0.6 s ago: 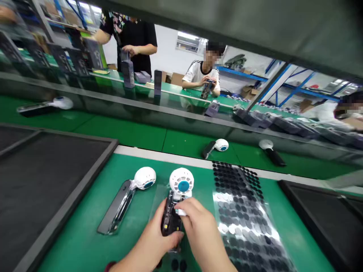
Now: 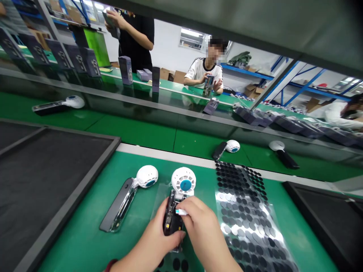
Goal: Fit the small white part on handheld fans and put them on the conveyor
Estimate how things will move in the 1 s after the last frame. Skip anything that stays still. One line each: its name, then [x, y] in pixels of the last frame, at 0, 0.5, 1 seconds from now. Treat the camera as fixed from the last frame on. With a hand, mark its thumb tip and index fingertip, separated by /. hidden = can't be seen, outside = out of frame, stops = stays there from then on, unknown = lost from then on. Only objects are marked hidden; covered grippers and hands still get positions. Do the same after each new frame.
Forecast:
handheld fan with white head and black handle: [178, 200] [174, 203] [168, 209]
small white connector on a cable: [181, 212] [190, 209] [183, 220]
left hand: [181, 231]/[173, 198] [182, 227]/[170, 197] [166, 207]/[170, 216]
right hand: [187, 213]/[177, 215] [187, 207]/[189, 200] [185, 223]/[181, 224]

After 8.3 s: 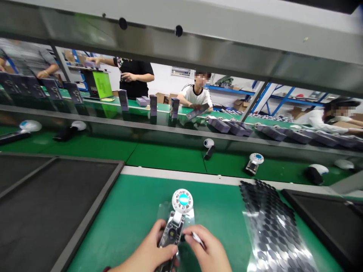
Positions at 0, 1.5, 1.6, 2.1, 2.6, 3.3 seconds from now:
handheld fan with white head and black handle: [175, 225] [173, 230] [173, 230] [170, 231] [166, 229] [165, 230]
small white connector on a cable: [196, 238] [176, 242] [177, 245] [187, 233] [178, 239] [177, 237]
left hand: [179, 248]/[173, 228] [176, 252]/[170, 218] [176, 253]/[170, 219] [171, 226]/[167, 216] [165, 224]/[170, 219] [162, 217]/[167, 229]
right hand: [185, 235]/[181, 231] [185, 246]/[173, 241] [185, 246]/[172, 240] [191, 228]/[185, 227] [185, 238]/[182, 240] [183, 243]/[176, 243]

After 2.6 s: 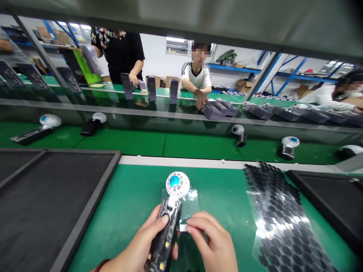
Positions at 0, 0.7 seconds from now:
left hand: [168, 213]/[173, 207] [164, 207]/[170, 218]
right hand: [191, 226]/[187, 228] [189, 234]/[181, 234]

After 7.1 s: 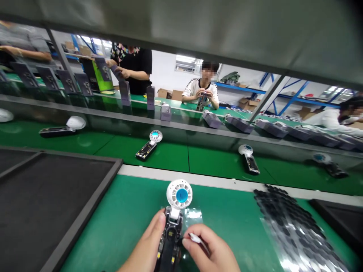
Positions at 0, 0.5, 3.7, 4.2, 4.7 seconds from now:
handheld fan with white head and black handle: [174, 223] [176, 226] [183, 137] [179, 143] [179, 143]
handheld fan with white head and black handle: [149, 145] [149, 145] [149, 145] [229, 155] [170, 217]
small white connector on a cable: [195, 239] [183, 241] hidden hidden [216, 243]
left hand: [165, 210]/[173, 210] [165, 213]/[172, 210] [190, 143]/[188, 139] [219, 159]/[217, 163] [187, 246]/[183, 218]
right hand: [187, 239]/[185, 243] [184, 242]/[176, 243] unknown

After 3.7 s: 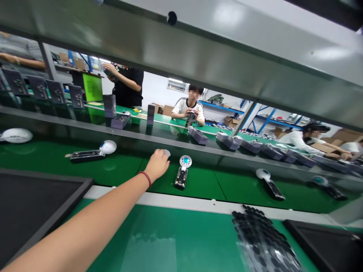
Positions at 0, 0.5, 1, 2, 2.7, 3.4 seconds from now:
handheld fan with white head and black handle: [163, 157] [159, 163] stops
handheld fan with white head and black handle: [183, 172] [198, 179] [129, 258] outside [145, 263] [150, 267]
left hand: [172, 163]/[171, 159] [197, 181]/[196, 185] outside/[148, 258] outside/[145, 244] outside outside/[148, 244]

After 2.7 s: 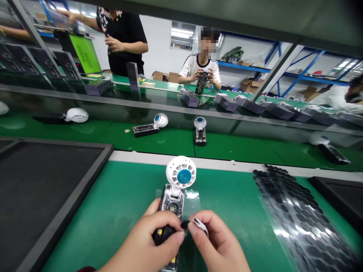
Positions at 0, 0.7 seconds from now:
left hand: [178, 231]/[181, 235] [179, 247]/[174, 193]

